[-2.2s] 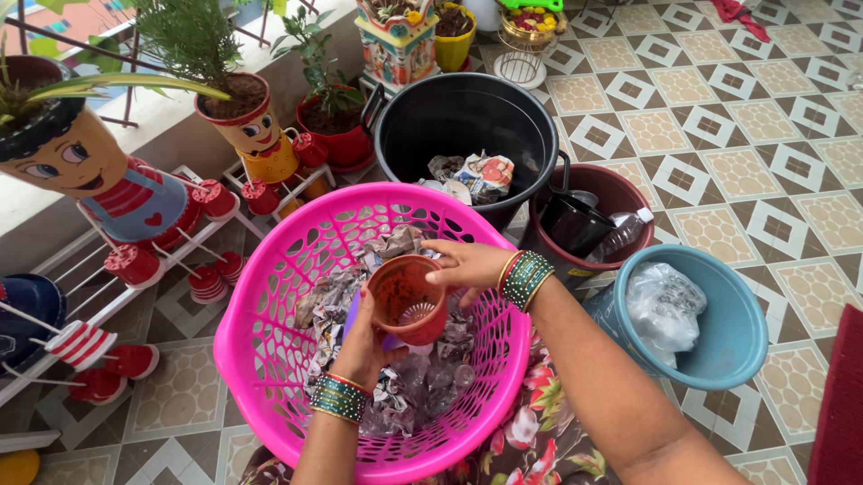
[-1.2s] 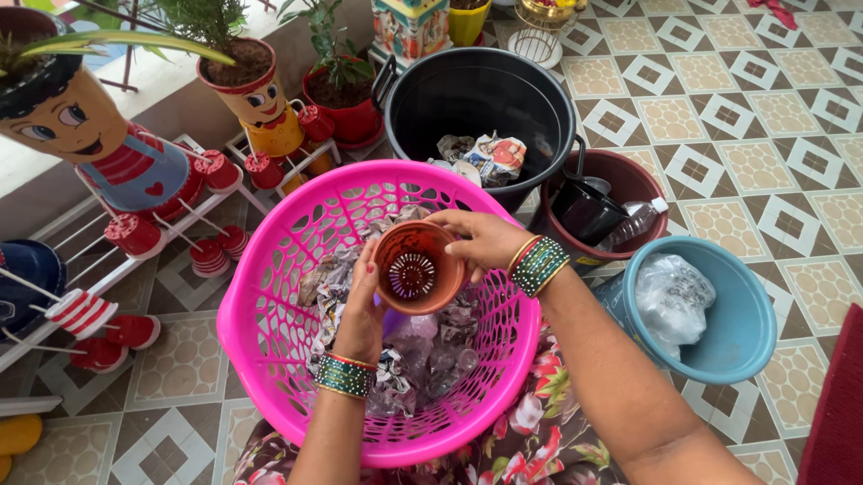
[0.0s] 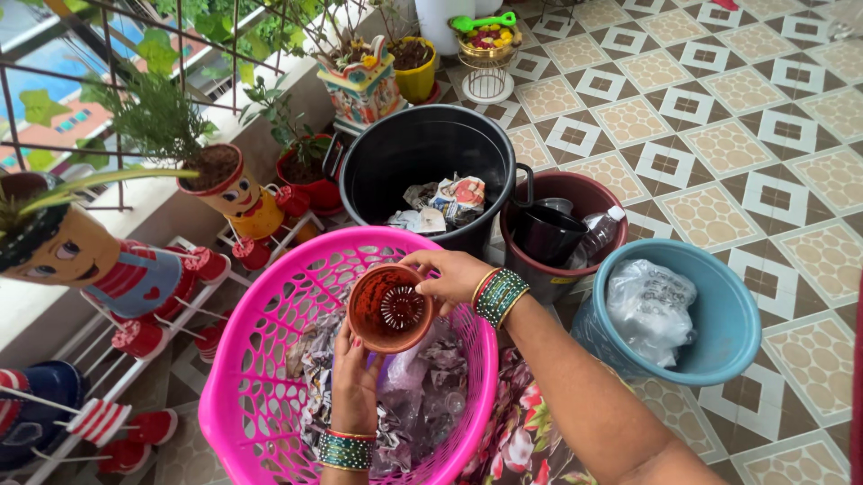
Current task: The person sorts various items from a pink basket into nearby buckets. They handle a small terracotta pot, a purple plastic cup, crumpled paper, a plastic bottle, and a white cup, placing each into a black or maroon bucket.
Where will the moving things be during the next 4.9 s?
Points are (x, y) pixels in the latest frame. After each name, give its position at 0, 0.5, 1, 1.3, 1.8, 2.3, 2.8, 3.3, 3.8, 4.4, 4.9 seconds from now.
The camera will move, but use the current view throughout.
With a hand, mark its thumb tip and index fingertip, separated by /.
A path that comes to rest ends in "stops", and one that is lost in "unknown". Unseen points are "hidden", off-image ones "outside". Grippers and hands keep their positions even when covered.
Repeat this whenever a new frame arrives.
small terracotta pot: (391, 309) (416, 270) (496, 216) (554, 193) (579, 188) (572, 200) (561, 217) (554, 213) stops
purple plastic cup: (384, 369) (384, 369) (384, 369) (384, 369) (384, 369) (384, 369) (384, 369) (384, 369) (384, 369) (384, 369) (354, 351)
left hand: (358, 337)/(354, 309) (394, 302)/(372, 281) (479, 246)/(458, 212) (531, 221)/(519, 185) (562, 212)/(543, 184) (557, 220)/(538, 193) (552, 238)/(539, 213) (553, 240)/(549, 219) (440, 295)/(423, 256) (364, 349)/(345, 317) (342, 352)/(335, 327)
right hand: (420, 290)/(400, 263) (450, 259)/(434, 231) (532, 211)/(521, 184) (590, 199)/(588, 166) (611, 201)/(619, 170) (595, 213)/(607, 194) (577, 245)/(578, 233) (544, 229)/(535, 218) (437, 286)/(421, 262) (365, 346)/(345, 324) (377, 354)/(367, 348)

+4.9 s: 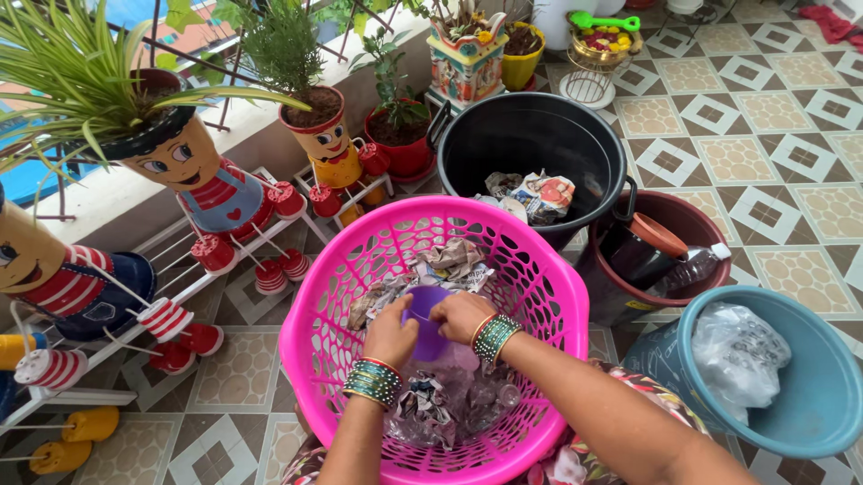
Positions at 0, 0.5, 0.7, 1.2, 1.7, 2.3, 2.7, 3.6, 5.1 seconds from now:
purple plastic cup: (427, 321) (417, 281) (420, 282) (441, 251) (438, 263) (408, 277) (424, 295) (436, 292) (644, 214)
left hand: (411, 319)/(408, 293) (407, 304)/(400, 287) (404, 308)/(391, 270) (411, 289)/(413, 253) (436, 315)/(388, 252) (384, 290)/(376, 259) (363, 283)/(413, 275) (375, 291)/(437, 308) (604, 219)/(599, 198)
right hand: (444, 330)/(435, 321) (453, 302)/(437, 310) (450, 305)/(437, 310) (488, 229)/(451, 248) (463, 248)/(445, 220) (484, 221)/(448, 220) (438, 295)/(422, 242) (476, 246)/(441, 255) (683, 230)/(677, 188)

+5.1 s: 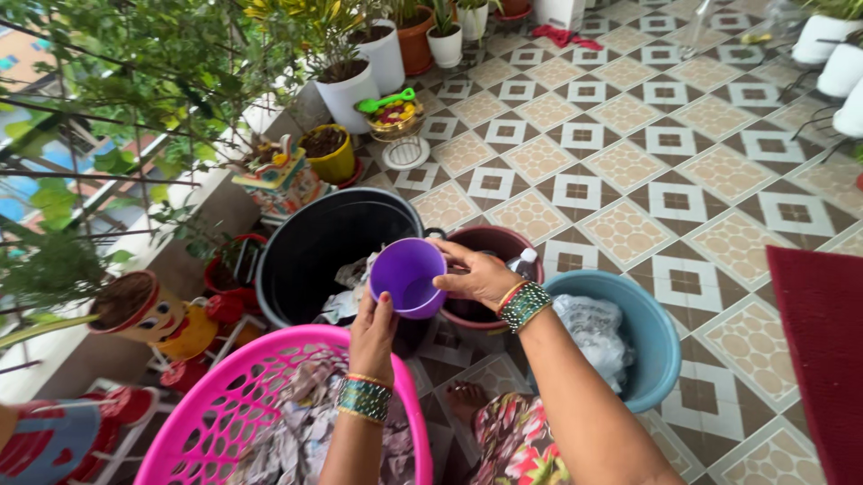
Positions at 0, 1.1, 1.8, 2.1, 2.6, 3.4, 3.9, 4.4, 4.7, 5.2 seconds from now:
purple plastic cup: (409, 278) (475, 235) (474, 246) (473, 248) stops
left hand: (385, 294)/(382, 273) (457, 243)/(447, 234) (465, 249)/(448, 238) (466, 256)/(446, 242) (475, 264)/(446, 244) (476, 278)/(474, 262) (441, 284)/(438, 259) (355, 391)/(341, 353) (319, 458)/(300, 421) outside/(289, 465)
right hand: (437, 281)/(429, 242) (493, 247)/(500, 226) (484, 261)/(500, 239) (485, 265)/(499, 244) (488, 273)/(496, 255) (479, 277)/(471, 273) (445, 282)/(432, 272) (353, 390)/(334, 363) (309, 465)/(293, 436) (329, 481)/(321, 460)

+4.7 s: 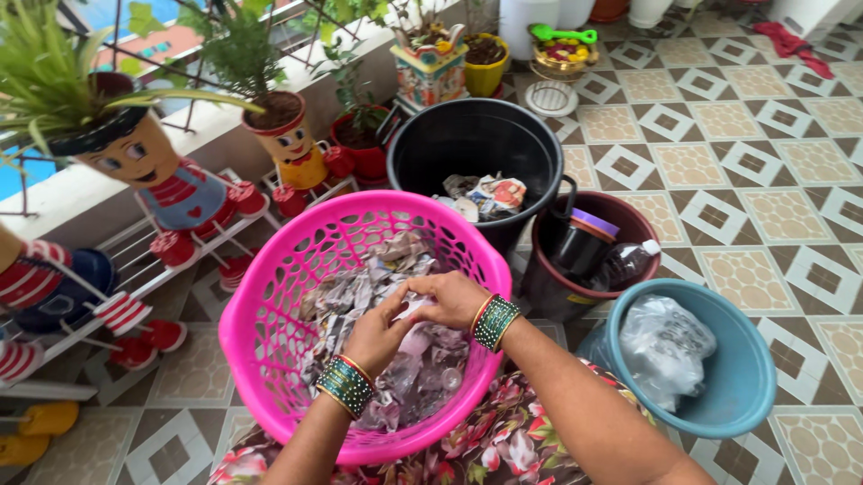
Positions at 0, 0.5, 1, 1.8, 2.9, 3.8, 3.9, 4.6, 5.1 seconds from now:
crumpled newspaper ball with blue patch: hidden (378, 383) (370, 379) (353, 265) (341, 266) (340, 273) (340, 274) (337, 286) (341, 288)
left hand: (414, 319)/(407, 283) (377, 334)/(375, 316) (363, 337)/(356, 334) (355, 290)/(348, 272) (364, 302)/(332, 258) (352, 288)/(314, 264) (350, 288)/(318, 262) (364, 302)/(332, 270) (352, 285)/(345, 283)
right hand: (411, 318)/(404, 290) (400, 344)/(397, 326) (396, 391)/(384, 382) (385, 258)/(386, 248) (337, 306)/(351, 231) (360, 263)/(359, 263) (360, 263)/(362, 260) (352, 280)/(349, 277) (345, 303)/(343, 275)

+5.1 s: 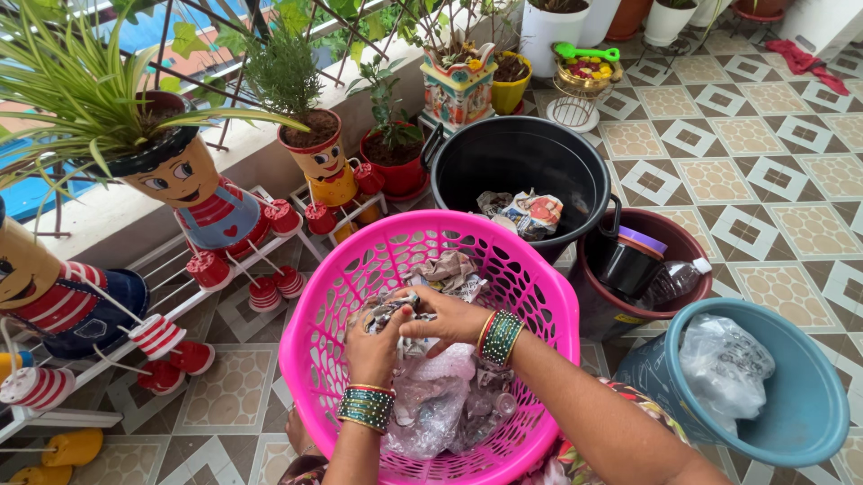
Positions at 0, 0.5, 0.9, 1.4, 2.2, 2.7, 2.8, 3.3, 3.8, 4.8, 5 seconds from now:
crumpled newspaper ball with blue patch: (396, 314) (416, 297) (433, 291) (480, 260) (516, 220) (524, 215) (525, 214) (524, 223) (514, 220) stops
crumpled black-and-white newspaper: hidden hidden hidden (388, 342) (388, 342) (388, 342) (388, 342) (388, 342) (392, 344) (400, 347) (402, 369)
left hand: (405, 310)/(395, 307) (408, 322)/(391, 290) (436, 322)/(412, 293) (479, 279)/(459, 260) (511, 228)/(499, 219) (519, 225)/(509, 211) (520, 226)/(510, 210) (526, 236)/(515, 212) (487, 268)/(488, 241) (398, 347)/(393, 330) (395, 350)/(387, 334)
right hand: (404, 330)/(393, 299) (428, 301)/(427, 273) (452, 301)/(451, 278) (502, 258)/(515, 244) (540, 222)/(538, 214) (545, 223)/(549, 205) (547, 225)/(552, 201) (538, 227)/(533, 211) (488, 261)/(472, 245) (414, 357)/(394, 332) (411, 378)/(396, 356)

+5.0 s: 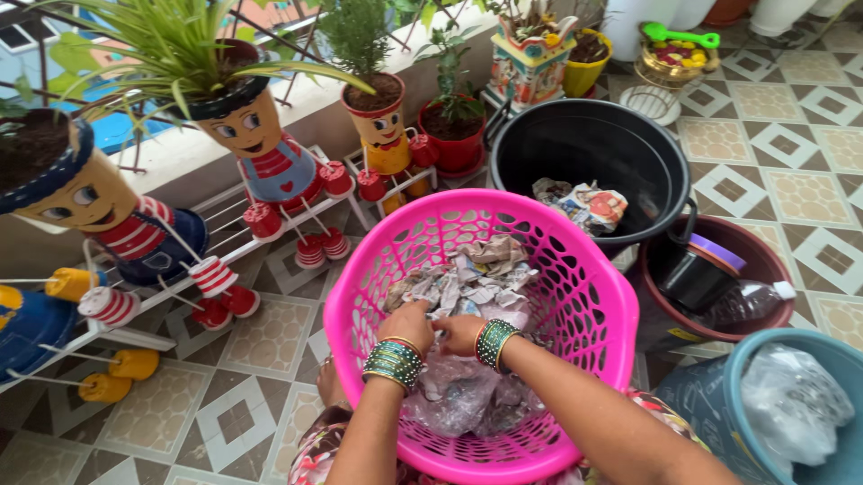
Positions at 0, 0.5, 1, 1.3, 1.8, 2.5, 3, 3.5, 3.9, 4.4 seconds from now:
crumpled black-and-white newspaper: (434, 342) (433, 351) (443, 285) (458, 282) (436, 266) (434, 270) (453, 266) (479, 256) (507, 236) (535, 216)
left hand: (431, 323)/(425, 306) (424, 324)/(418, 312) (435, 301)/(418, 258) (440, 300)/(437, 267) (408, 265)/(410, 246) (436, 276)/(415, 254) (446, 276)/(438, 257) (474, 278)/(462, 254) (505, 256)/(491, 238) (529, 234)/(504, 213)
right hand: (441, 353)/(429, 329) (426, 362)/(421, 349) (456, 286)/(438, 274) (485, 309)/(459, 246) (446, 263)/(454, 255) (441, 310)/(441, 243) (466, 299)/(469, 240) (498, 283)/(496, 238) (529, 262)/(544, 229) (554, 241)/(567, 218)

